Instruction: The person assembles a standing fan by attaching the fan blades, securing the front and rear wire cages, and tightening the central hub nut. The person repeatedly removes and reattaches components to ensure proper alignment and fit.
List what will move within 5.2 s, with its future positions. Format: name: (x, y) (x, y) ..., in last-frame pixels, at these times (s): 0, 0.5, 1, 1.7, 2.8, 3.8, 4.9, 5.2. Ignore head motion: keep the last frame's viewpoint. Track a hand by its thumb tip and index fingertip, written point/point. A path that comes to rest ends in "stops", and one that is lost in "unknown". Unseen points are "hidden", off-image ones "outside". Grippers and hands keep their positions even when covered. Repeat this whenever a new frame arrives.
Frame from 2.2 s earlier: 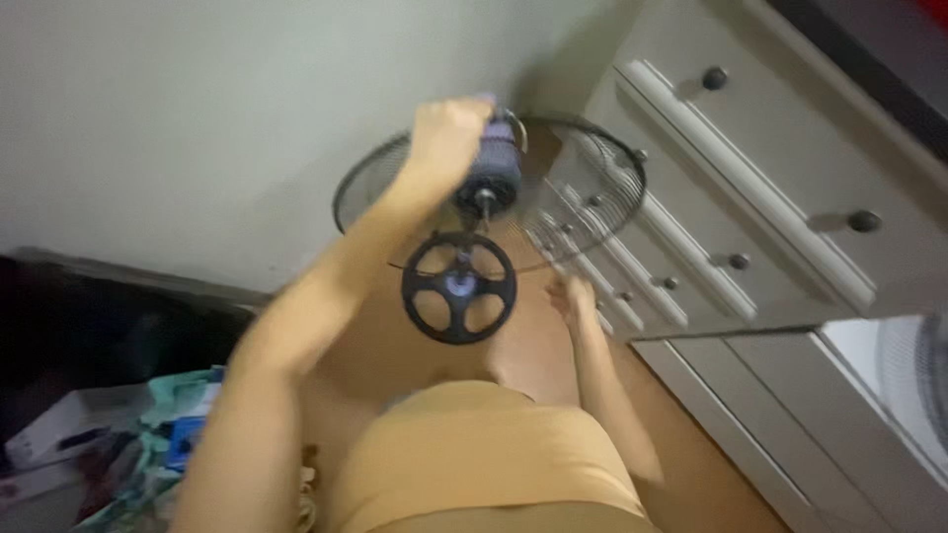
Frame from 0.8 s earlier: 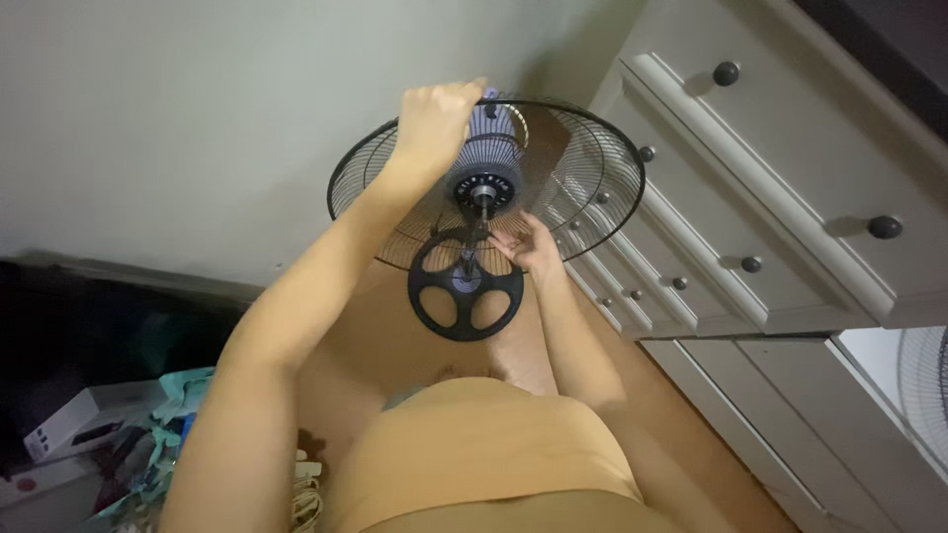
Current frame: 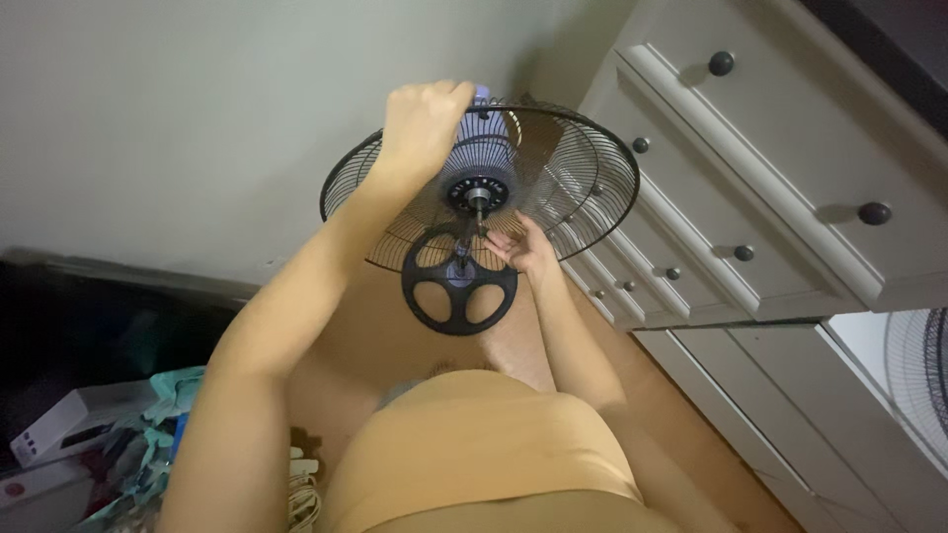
left hand: (458, 109)/(466, 95) (456, 101)/(464, 94) (457, 96)/(472, 77) (448, 84)/(463, 60) (431, 207)/(445, 170) (434, 209)/(447, 170) (434, 208)/(450, 169) (442, 198)/(457, 157)
right hand: (517, 210)/(505, 232) (517, 211)/(508, 231) (512, 183)/(499, 205) (497, 171)/(489, 197) (501, 179)/(506, 206) (503, 173)/(494, 201) (490, 176)/(501, 199) (495, 175)/(506, 197)

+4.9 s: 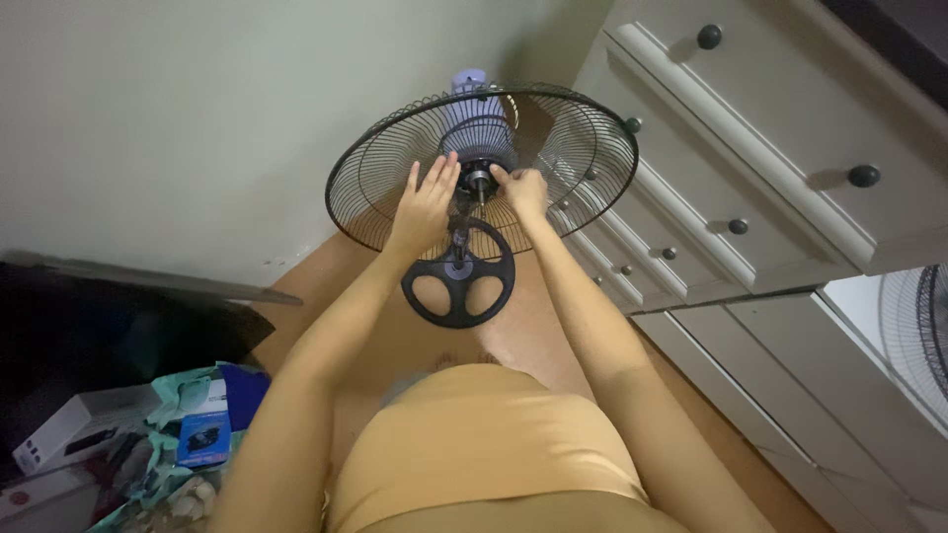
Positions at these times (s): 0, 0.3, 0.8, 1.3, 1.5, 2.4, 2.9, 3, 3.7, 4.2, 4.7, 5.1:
black rear wire fan cage: (480, 176) (486, 171) (482, 176) (488, 178) (492, 180) (495, 187) (490, 209) stops
left hand: (439, 205)/(453, 164) (447, 194)/(460, 152) (452, 225)/(461, 183) (449, 229)/(456, 186) (452, 231)/(458, 188) (455, 245)/(455, 197) (468, 262)/(484, 259) (481, 273)/(502, 276) (741, 352)/(767, 371) outside outside outside
right hand: (492, 169)/(505, 192) (497, 168)/(510, 189) (495, 172)/(515, 186) (503, 174)/(515, 188) (512, 179)/(517, 186) (524, 181)/(527, 190) (586, 227)/(558, 223) (607, 244)/(577, 236) (915, 530)/(883, 482) outside outside outside

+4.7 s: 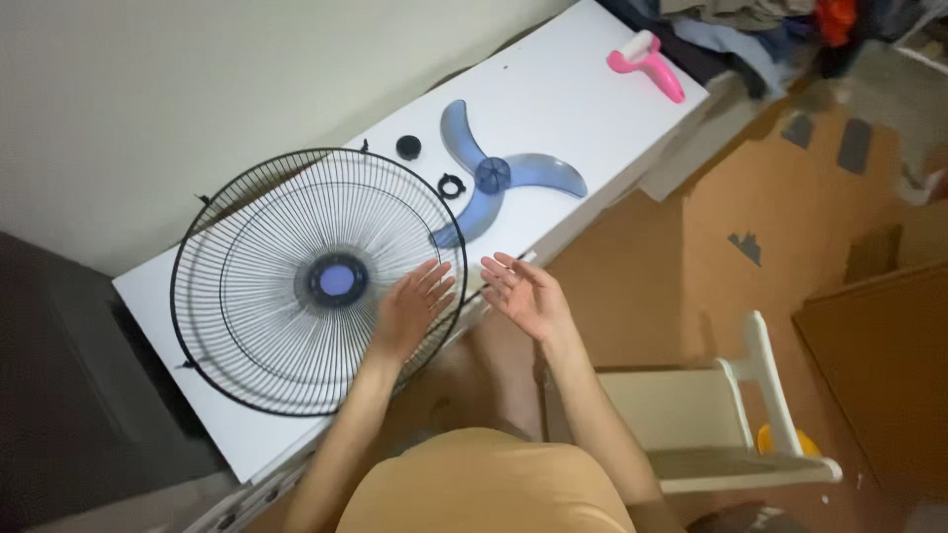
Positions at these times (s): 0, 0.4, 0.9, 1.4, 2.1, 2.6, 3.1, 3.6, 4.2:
black plastic ring nut: (450, 187) (450, 187) (445, 169) (426, 128) (295, 493) outside outside outside outside
left hand: (406, 275)/(435, 262) (387, 200)/(410, 190) (379, 200)/(390, 185) (365, 226)/(370, 206) outside outside outside outside unknown
right hand: (522, 263)/(496, 258) (479, 181)/(464, 179) (452, 185)/(431, 156) (421, 141)/(421, 114) (320, 492)/(264, 491) outside outside outside outside

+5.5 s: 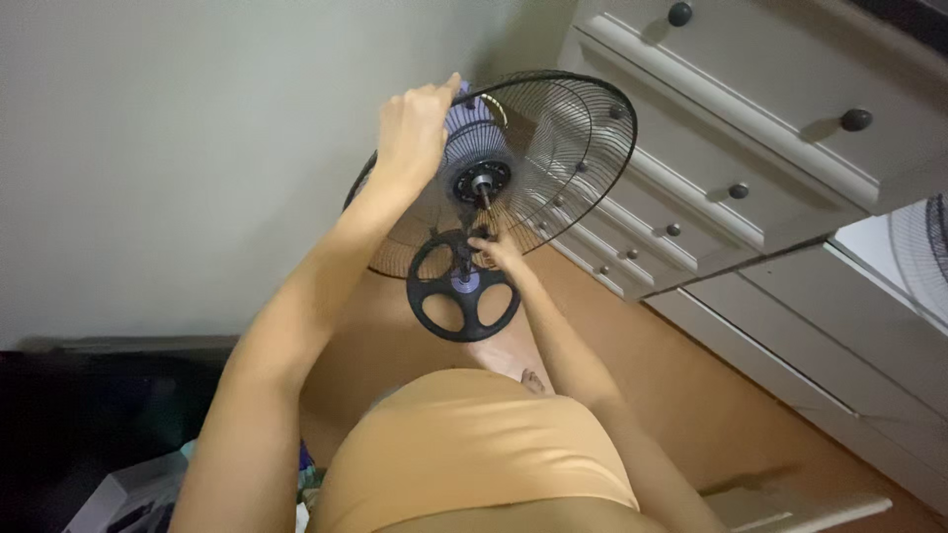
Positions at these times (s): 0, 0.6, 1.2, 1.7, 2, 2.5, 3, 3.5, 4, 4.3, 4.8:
black plastic ring nut: (483, 237) (482, 223) (486, 224) (503, 235) (493, 222) (481, 196) (475, 184) stops
left hand: (433, 117)/(455, 75) (434, 114)/(461, 73) (429, 103)/(453, 66) (422, 105)/(438, 57) (422, 103)/(436, 51) (418, 100)/(433, 54) (415, 103)/(428, 54) stops
right hand: (471, 241)/(504, 213) (468, 229)/(500, 210) (473, 230)/(489, 219) (484, 236)/(514, 225) (474, 228)/(507, 212) (462, 204)/(497, 191) (461, 186)/(502, 180) (477, 176)/(481, 190) (479, 175)/(479, 190) (494, 176)/(466, 199) (487, 178)/(499, 188)

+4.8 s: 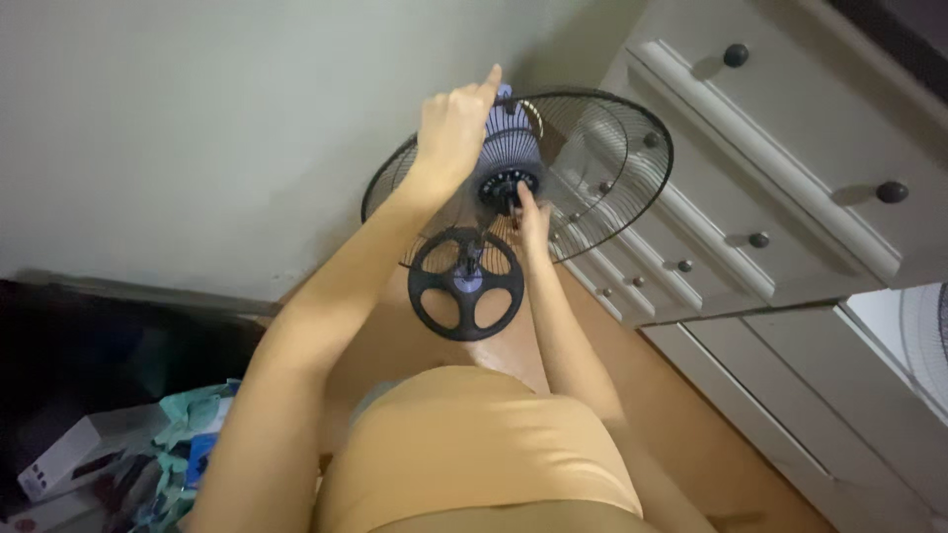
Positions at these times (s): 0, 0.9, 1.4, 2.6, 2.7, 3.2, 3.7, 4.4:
left hand: (474, 107)/(495, 65) (467, 132)/(487, 77) (462, 133)/(481, 81) (462, 126)/(477, 105) (463, 129)/(481, 101) stops
right hand: (525, 186)/(532, 197) (535, 204)/(533, 215) (520, 196)/(504, 213) (511, 195)/(522, 212) (512, 193)/(519, 211) (536, 207)/(537, 214) (504, 193)/(499, 213) (523, 194)/(493, 206)

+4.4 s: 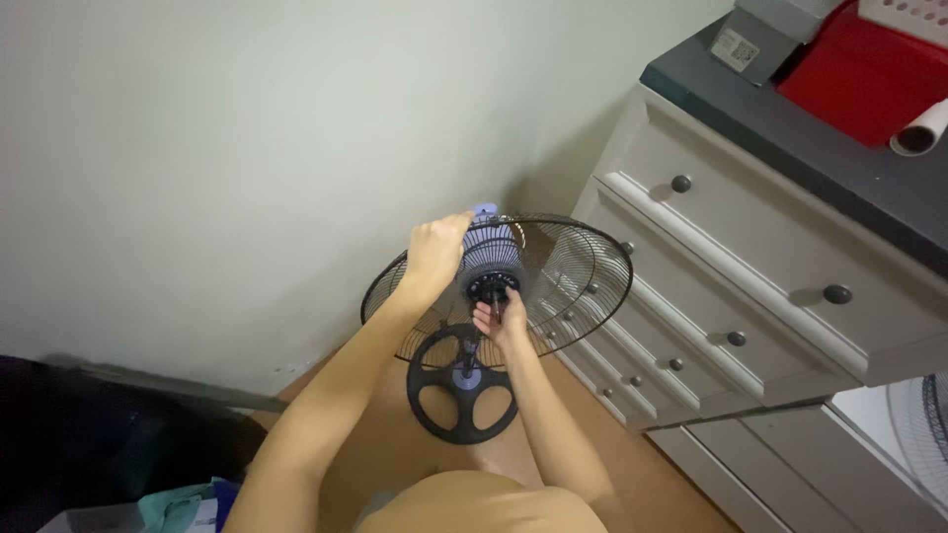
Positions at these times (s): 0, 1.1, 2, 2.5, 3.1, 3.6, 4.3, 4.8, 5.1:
right hand: (511, 286)/(485, 297) (510, 285)/(495, 301) (516, 287)/(502, 303) (512, 297)/(481, 298) (509, 278)/(509, 306) (497, 299)/(476, 296) (516, 291)/(497, 303) (509, 285)/(515, 297) (502, 283)/(518, 307)

